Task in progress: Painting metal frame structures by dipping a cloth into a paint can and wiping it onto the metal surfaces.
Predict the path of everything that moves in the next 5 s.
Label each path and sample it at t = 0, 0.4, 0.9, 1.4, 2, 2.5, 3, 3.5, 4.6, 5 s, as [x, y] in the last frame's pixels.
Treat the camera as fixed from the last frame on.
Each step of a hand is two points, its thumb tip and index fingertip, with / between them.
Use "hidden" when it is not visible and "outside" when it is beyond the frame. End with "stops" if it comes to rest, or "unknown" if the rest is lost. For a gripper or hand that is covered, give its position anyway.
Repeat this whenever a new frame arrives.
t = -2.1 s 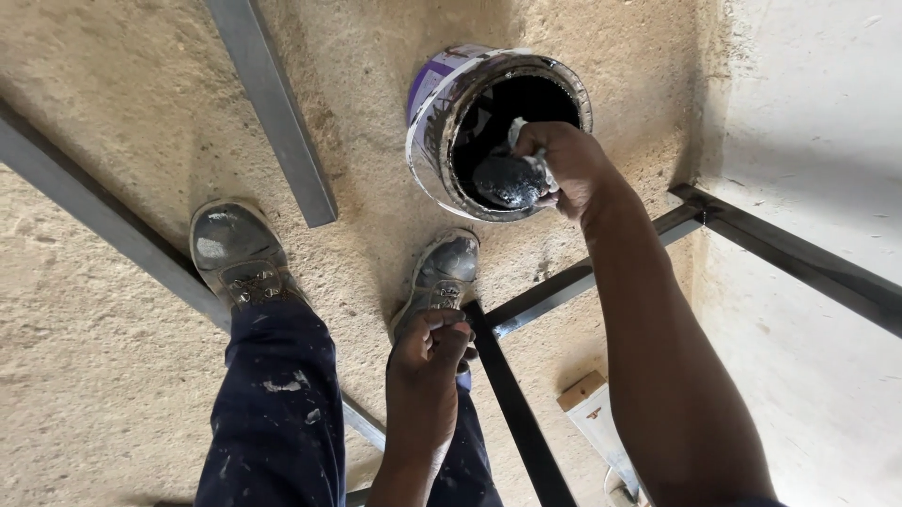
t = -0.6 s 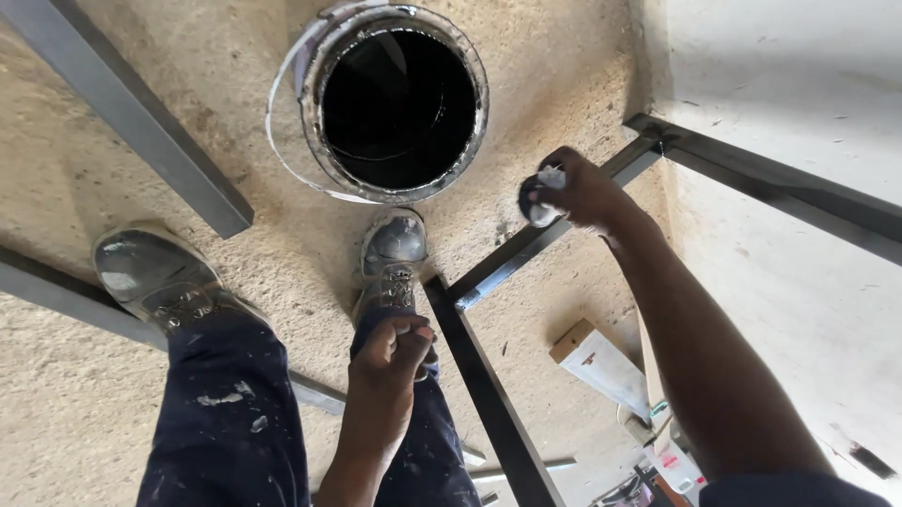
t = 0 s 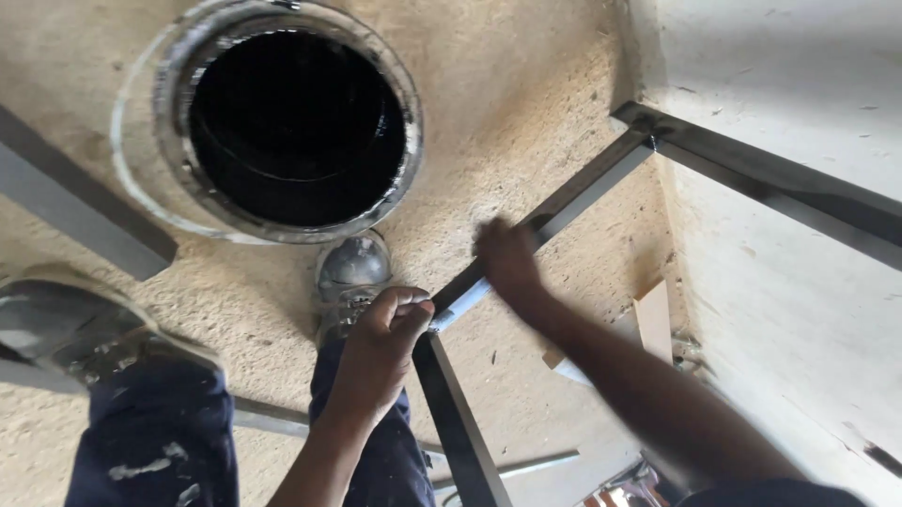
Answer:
purple paint can: [286, 124] [286, 124] [286, 124] [286, 124] [286, 124] [286, 124] [286, 124] [286, 124] [284, 108] [365, 64]
paint-soaked cloth: [488, 239] [532, 197] [622, 107] [486, 281] [580, 214] [451, 318] [449, 323] [469, 324] [473, 301] [534, 304]
left hand: [429, 306]/[431, 300] [463, 301]/[444, 273] [470, 237]/[472, 175] [472, 270]/[465, 216] [468, 280]/[444, 238] [399, 322]/[381, 283] [401, 321]/[372, 271] [443, 358]/[418, 317] [173, 238]/[161, 185] [273, 216]/[259, 172]
right hand: [494, 249]/[493, 249] [533, 206]/[534, 203] [611, 127]/[619, 127] [487, 293]/[480, 288] [581, 219]/[588, 213] [469, 310]/[473, 317] [476, 301]/[479, 307] [478, 318]/[479, 311] [497, 273]/[488, 252] [560, 269]/[543, 260]

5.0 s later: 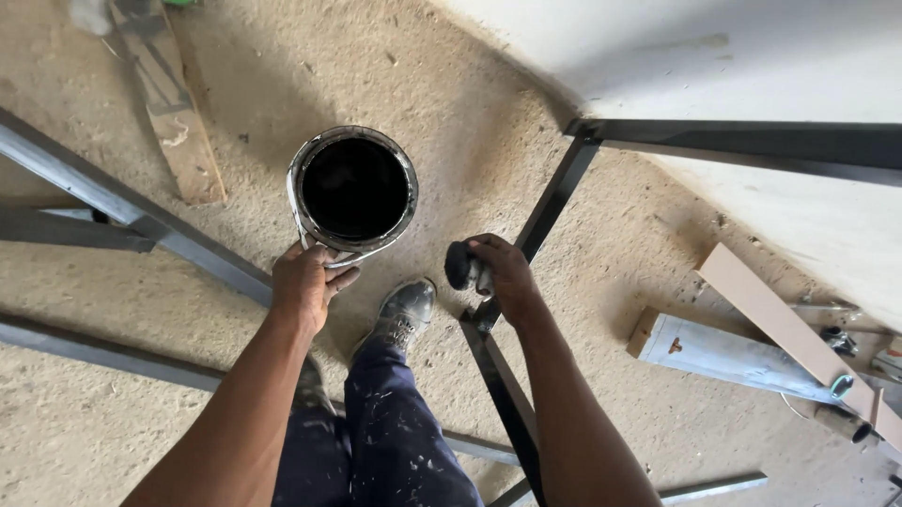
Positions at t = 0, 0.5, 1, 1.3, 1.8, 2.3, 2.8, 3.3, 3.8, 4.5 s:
purple paint can: [352, 190] [409, 127] stops
paint-soaked cloth: [467, 268] [506, 228] [441, 136] [408, 126] [401, 115] [404, 130] [396, 152] [394, 156] [449, 159] [646, 126]
left hand: [331, 256]/[325, 243] [389, 190]/[381, 173] [349, 194]/[354, 190] [381, 173]/[370, 169] [359, 155]/[360, 152] [345, 157]/[344, 150] [327, 157]/[327, 145] [314, 157]/[320, 146] [373, 155]/[396, 164] [531, 208]/[541, 206]
right hand: [469, 245]/[466, 244] [518, 214]/[508, 223] [439, 125]/[450, 125] [404, 121]/[419, 104] [404, 117]/[411, 121] [406, 109]/[413, 118] [393, 126]/[400, 135] [399, 148]/[396, 148] [452, 146]/[448, 151] [671, 138]/[649, 130]

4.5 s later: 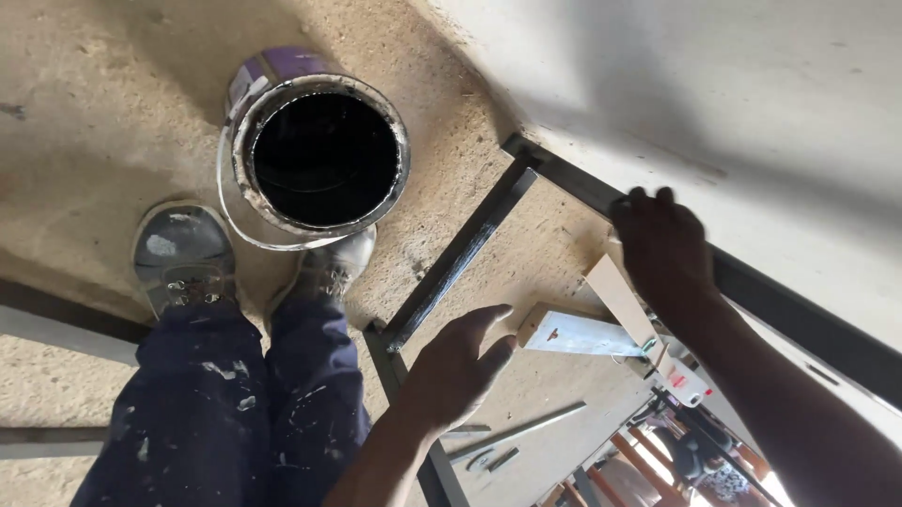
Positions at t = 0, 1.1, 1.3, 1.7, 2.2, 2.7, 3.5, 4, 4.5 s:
paint-soaked cloth: [622, 211] [507, 117] [537, 138] [599, 178] [516, 103] [561, 151] [748, 252] [473, 253] [328, 136]
left hand: [511, 337]/[509, 305] [474, 234]/[481, 222] [479, 238]/[486, 225] [477, 235]/[485, 222] [473, 233]/[480, 222] [523, 272]/[524, 258] [516, 399]/[518, 360] [373, 349]/[382, 331] [325, 270]/[315, 239]
right hand: [644, 235]/[623, 217] [508, 135]/[510, 119] [545, 160]/[542, 160] [606, 191]/[605, 188] [507, 128]/[510, 127] [561, 162]/[568, 158] [740, 246]/[754, 260] [475, 255]/[478, 231] [330, 149]/[339, 118]

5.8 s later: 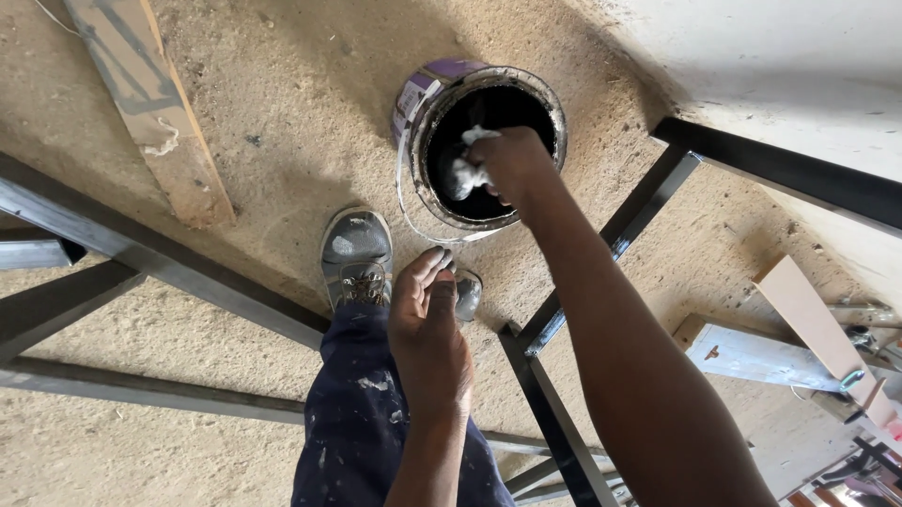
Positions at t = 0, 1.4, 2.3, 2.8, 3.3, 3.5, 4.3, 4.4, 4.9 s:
paint-soaked cloth: [467, 169] outside hidden hidden hidden hidden hidden hidden hidden
left hand: [443, 277]/[443, 254] outside unknown
right hand: [475, 152]/[468, 162] outside unknown

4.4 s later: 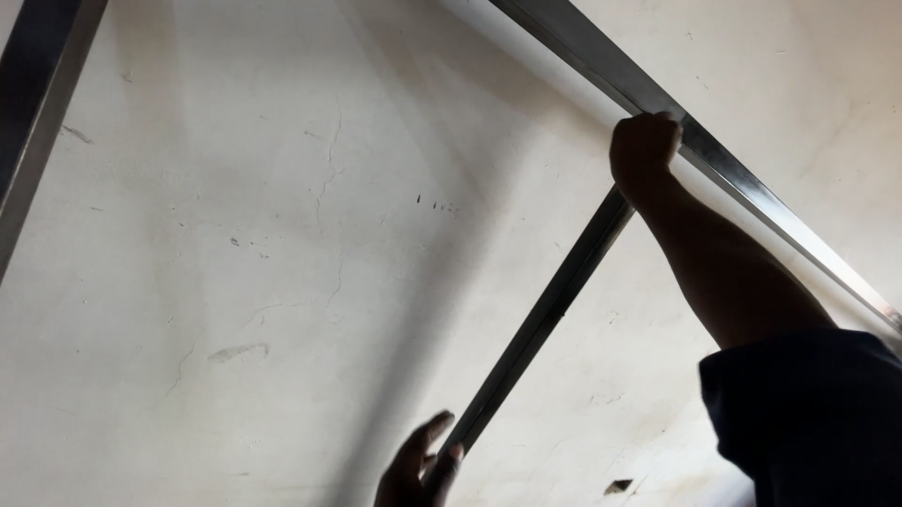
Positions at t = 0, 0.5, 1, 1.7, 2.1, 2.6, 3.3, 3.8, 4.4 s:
paint-soaked cloth: [660, 123] [618, 161] [558, 230] [569, 286] [636, 217] [592, 57] [613, 112] [628, 98] [597, 218]
left hand: [458, 447]/[448, 412] [558, 317]/[520, 258] [609, 273]/[560, 231] [637, 251]/[592, 229] [606, 270]/[561, 254] [554, 206]/[521, 191] [541, 196]/[511, 186] [587, 242]/[551, 227] [530, 325]/[514, 315]
right hand: [634, 155]/[633, 155] [609, 187]/[611, 190] [563, 241]/[552, 232] [566, 279]/[572, 273] [634, 211]/[650, 217] [594, 54]/[595, 54] [639, 103]/[634, 112] [640, 110]/[640, 100] [608, 222]/[605, 219]

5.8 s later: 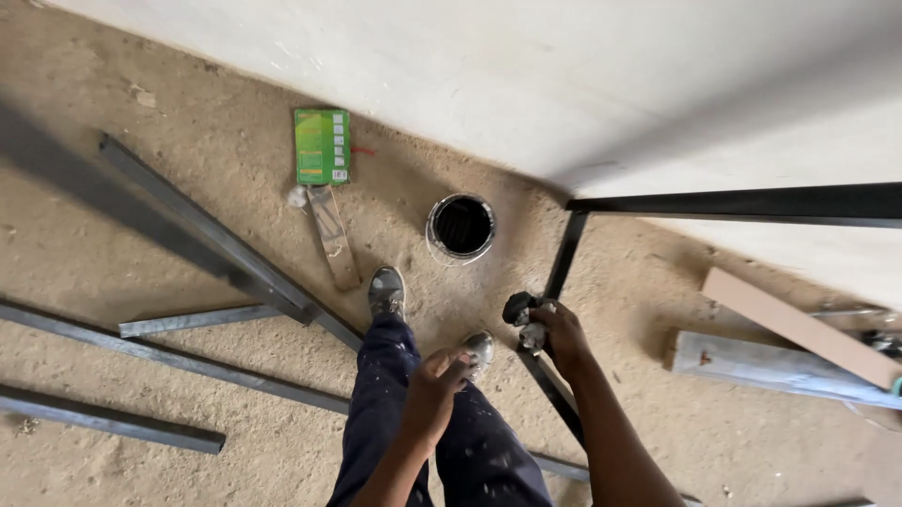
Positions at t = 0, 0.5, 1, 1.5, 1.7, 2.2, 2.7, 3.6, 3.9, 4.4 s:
paint-soaked cloth: [526, 318] [467, 248] [462, 223] [460, 224] [458, 223] [458, 227] [458, 229] [459, 219] [457, 217] [460, 227]
left hand: [466, 359]/[476, 351] [453, 287]/[456, 284] [455, 260]/[456, 262] [451, 256]/[455, 261] [449, 255]/[454, 260] [447, 251]/[452, 256] [445, 249]/[451, 254] [432, 246]/[428, 248] [433, 245]/[432, 247] [432, 241]/[441, 243]
right hand: [532, 312]/[529, 308] [467, 247]/[468, 244] [465, 227]/[467, 221] [465, 230]/[466, 229] [460, 220]/[459, 221] [465, 218]/[461, 222] [460, 220]/[460, 221] [460, 224]/[464, 227] [461, 219]/[460, 223] [465, 217]/[463, 220]

